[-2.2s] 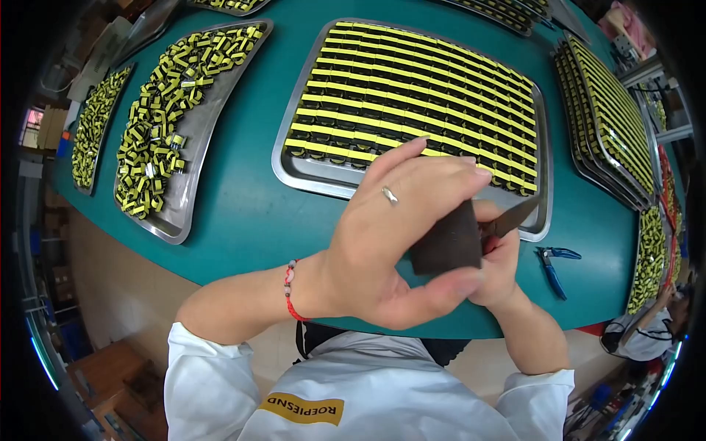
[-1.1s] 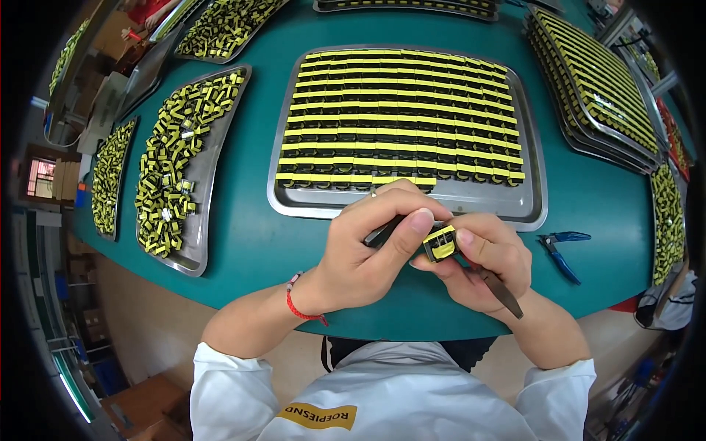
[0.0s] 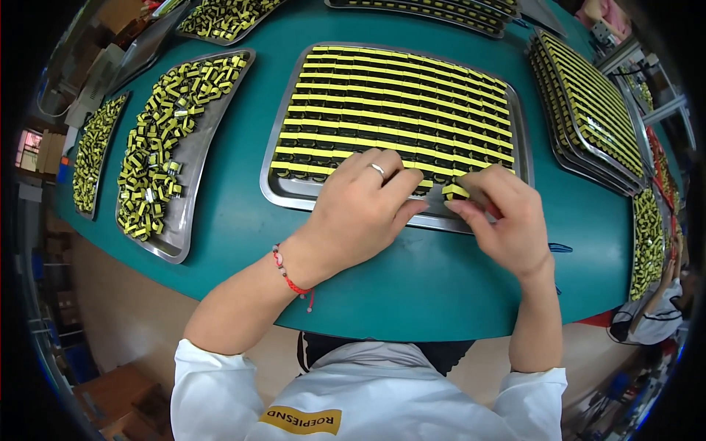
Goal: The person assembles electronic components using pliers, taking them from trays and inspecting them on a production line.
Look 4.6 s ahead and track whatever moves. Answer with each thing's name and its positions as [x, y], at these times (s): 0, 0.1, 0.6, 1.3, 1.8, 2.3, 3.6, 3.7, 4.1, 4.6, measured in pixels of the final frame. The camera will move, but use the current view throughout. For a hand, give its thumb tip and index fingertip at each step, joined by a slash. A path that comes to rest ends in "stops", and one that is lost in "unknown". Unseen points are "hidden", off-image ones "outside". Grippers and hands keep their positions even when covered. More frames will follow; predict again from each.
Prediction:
red-handled needle-nose pliers: [483, 203] [478, 210] [463, 196] [411, 244] [400, 228] [424, 230] [422, 248] [422, 251] [417, 254] [438, 243]
small dark flat plate: hidden hidden hidden hidden hidden [364, 182] [351, 220] [350, 222] [348, 226] [346, 209]
yellow and black transformer: [455, 192] [447, 193] [441, 184] hidden hidden [442, 188] stops
yellow and black transformer: hidden hidden hidden hidden [232, 114] [397, 170] [394, 192] stops
left hand: [412, 204]/[415, 181] [415, 205]/[418, 183] [413, 193]/[410, 177] [174, 149]/[169, 149] [248, 123]/[239, 106] [398, 191]/[403, 158] [394, 204]/[398, 178] [396, 204]/[397, 178] [396, 207]/[398, 182] [398, 206]/[392, 183]
right hand: [460, 205]/[468, 187] [453, 208]/[459, 192] [447, 193]/[454, 182] [403, 250]/[397, 243] [404, 252]/[384, 238] [433, 284]/[403, 249] [436, 299]/[410, 283] [437, 301]/[410, 286] [433, 306]/[405, 291] [427, 287]/[409, 263]

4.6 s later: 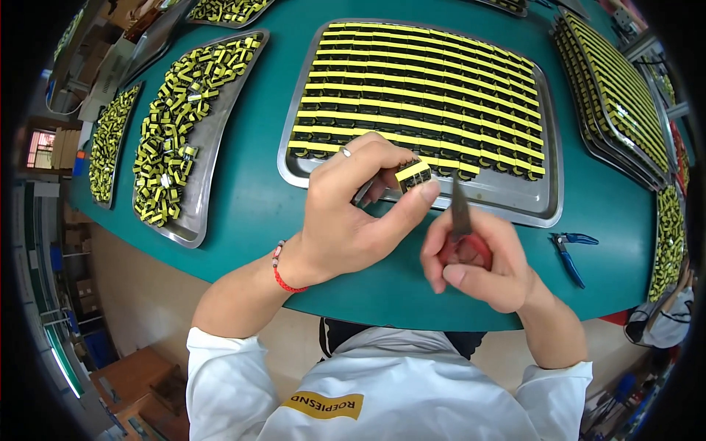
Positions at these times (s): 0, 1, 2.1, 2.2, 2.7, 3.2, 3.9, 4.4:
red-handled needle-nose pliers: [462, 229] [467, 224] [483, 218] [484, 220] [481, 216] [482, 221] [471, 232] [468, 232]
small dark flat plate: [365, 191] [395, 209] [396, 202] [396, 201] [393, 201] [399, 245] [414, 237] [425, 231]
yellow and black transformer: [414, 175] [423, 212] [410, 197] [406, 198] [410, 215] [415, 233] hidden hidden
left hand: [420, 189]/[414, 164] [368, 159]/[458, 164] [412, 153]/[448, 149] [418, 162]/[444, 145] [421, 175]/[428, 144] [436, 218]/[463, 171] [446, 252]/[481, 173] [443, 241]/[457, 149]
right hand: [450, 276]/[432, 250] [420, 233]/[432, 201] [480, 233]/[457, 177] [481, 242]/[460, 182] [468, 234]/[460, 200] [442, 232]/[450, 196] [430, 244]/[431, 214] [431, 237]/[427, 213]

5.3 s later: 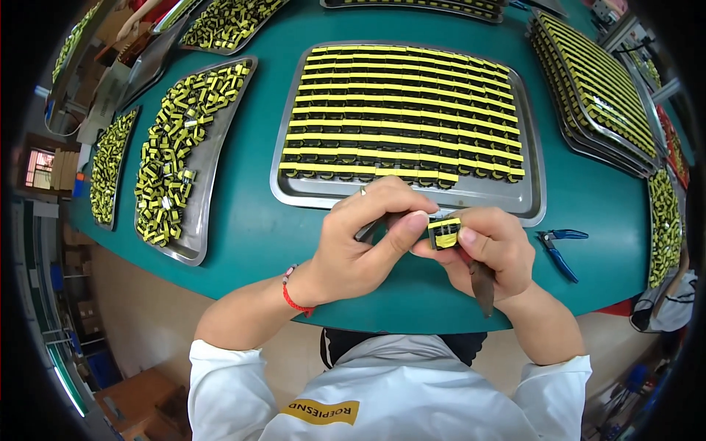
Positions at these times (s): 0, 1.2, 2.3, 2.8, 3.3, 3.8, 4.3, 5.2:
red-handled needle-nose pliers: [480, 275] [471, 176] [464, 160] [464, 175] [432, 239] [431, 238] [432, 241] [424, 237]
small dark flat plate: [372, 228] [356, 201] hidden hidden [368, 195] [366, 213] [362, 221] [371, 209]
yellow and black transformer: [445, 233] [462, 178] hidden hidden [467, 182] stops
yellow and black transformer: hidden hidden hidden [378, 119] [402, 175] [404, 183] [407, 190] [400, 186]
left hand: [416, 221]/[427, 209] [398, 184]/[402, 179] [190, 132]/[192, 127] [393, 131]/[398, 111] [410, 197]/[407, 160] [406, 197]/[410, 160] [400, 205]/[415, 167] [401, 203]/[410, 168]
right hand: [421, 249]/[460, 233] [465, 188]/[478, 180] [467, 163]/[467, 157] [454, 229]/[443, 180] [443, 285]/[407, 249] [449, 286]/[408, 253] [451, 288]/[417, 268] [442, 289]/[413, 268]

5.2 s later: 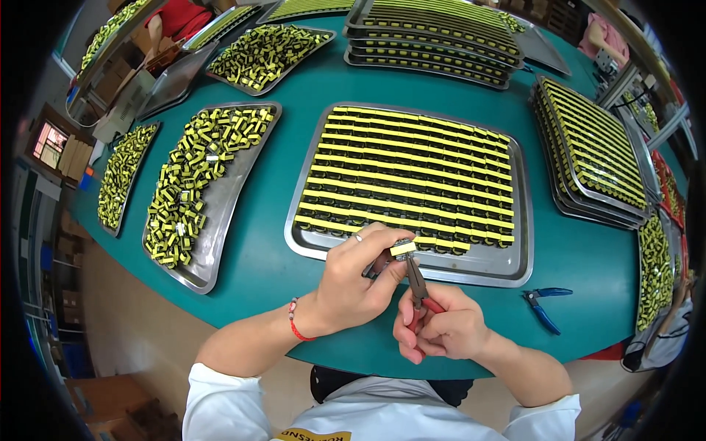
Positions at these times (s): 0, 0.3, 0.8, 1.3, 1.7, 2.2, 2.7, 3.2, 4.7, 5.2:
red-handled needle-nose pliers: [419, 294] [420, 293] [422, 299] [420, 301] [421, 305] [422, 311] [419, 304] [420, 307] [453, 293] [452, 293]
small dark flat plate: [375, 267] [373, 265] [370, 275] [372, 276] [369, 275] [372, 289] [373, 284] [364, 275] [382, 268] [403, 265]
yellow and black transformer: [403, 249] [403, 247] [403, 255] [403, 258] [404, 257] [405, 273] [406, 266] [398, 257] [413, 282] [412, 286]
left hand: [402, 264]/[412, 235] [402, 258]/[412, 229] [401, 264]/[411, 236] [404, 267]/[413, 237] [404, 269]/[411, 238] [400, 278]/[416, 251] [401, 274]/[414, 248] [406, 268]/[407, 241] [346, 223]/[427, 223] [378, 257]/[444, 253]
right hand: [431, 339]/[407, 320] [431, 337]/[405, 317] [436, 340]/[412, 323] [433, 343]/[409, 326] [435, 346]/[406, 331] [437, 345]/[408, 334] [435, 346]/[404, 330] [435, 349]/[401, 335] [407, 302]/[421, 266] [405, 304]/[416, 274]

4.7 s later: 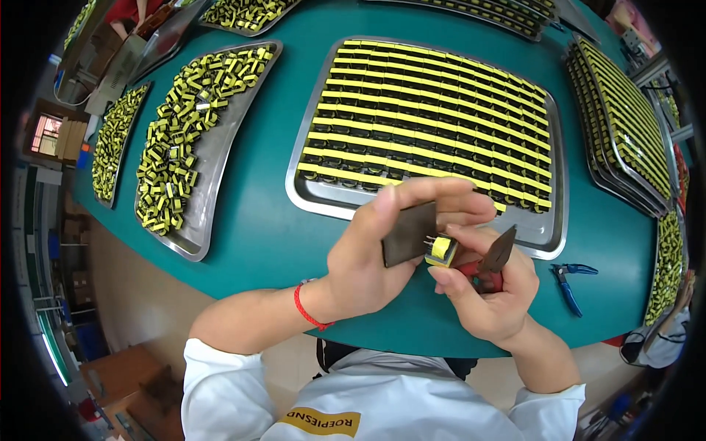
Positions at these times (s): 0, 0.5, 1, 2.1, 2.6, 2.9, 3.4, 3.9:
red-handled needle-nose pliers: [489, 267] [487, 266] [471, 263] [521, 235] [491, 265] [488, 270] [490, 260] [482, 253]
small dark flat plate: [409, 234] [436, 232] hidden [423, 214] [412, 278] [418, 273] [429, 263] [439, 253]
yellow and black transformer: [442, 250] [440, 254] [438, 253] hidden [431, 260] [433, 255] hidden hidden
left hand: [363, 174]/[466, 178] [411, 224]/[480, 216] [421, 203]/[475, 218] [461, 217]/[474, 181] [446, 241]/[481, 204] [461, 247]/[482, 193] [463, 258]/[496, 190] [469, 271]/[478, 169]
right hand: [433, 274]/[452, 230] [431, 276]/[446, 239] [427, 267]/[441, 237] [493, 241]/[482, 207] [439, 275]/[453, 237] [436, 281]/[446, 233] [445, 256]/[454, 223] [442, 255]/[443, 220]

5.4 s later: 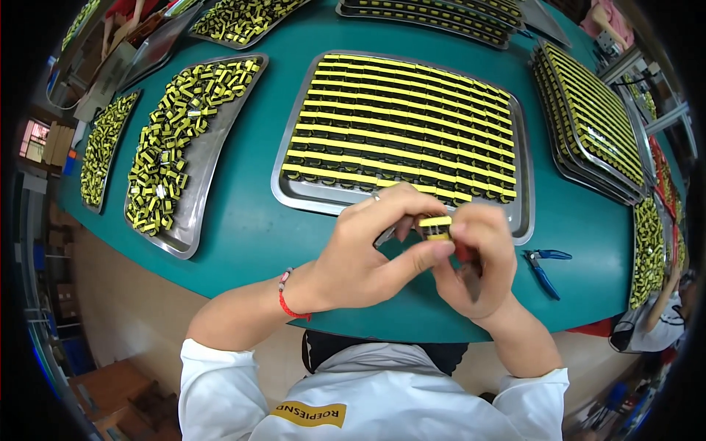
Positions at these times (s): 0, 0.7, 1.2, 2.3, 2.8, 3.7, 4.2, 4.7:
red-handled needle-nose pliers: [467, 252] [438, 285] [438, 274] [472, 229] [510, 224] [517, 202] [495, 212] [505, 207]
small dark flat plate: [385, 235] [382, 255] [382, 249] [378, 223] hidden hidden hidden hidden
yellow and black transformer: [435, 228] [424, 219] [422, 215] [442, 200] [482, 212] [480, 186] [477, 200] hidden
left hand: [439, 252]/[439, 209] [414, 230]/[430, 191] [413, 229]/[429, 192] [416, 222]/[409, 210] [421, 187]/[401, 187] [411, 195]/[402, 176] [407, 199]/[399, 181] [332, 112]/[338, 117]
right hand: [433, 246]/[459, 221] [445, 321]/[413, 308] [445, 310]/[420, 297] [439, 213]/[454, 191] [483, 221]/[492, 201] [489, 198]/[496, 187] [486, 214]/[489, 203] [486, 207]/[494, 187]

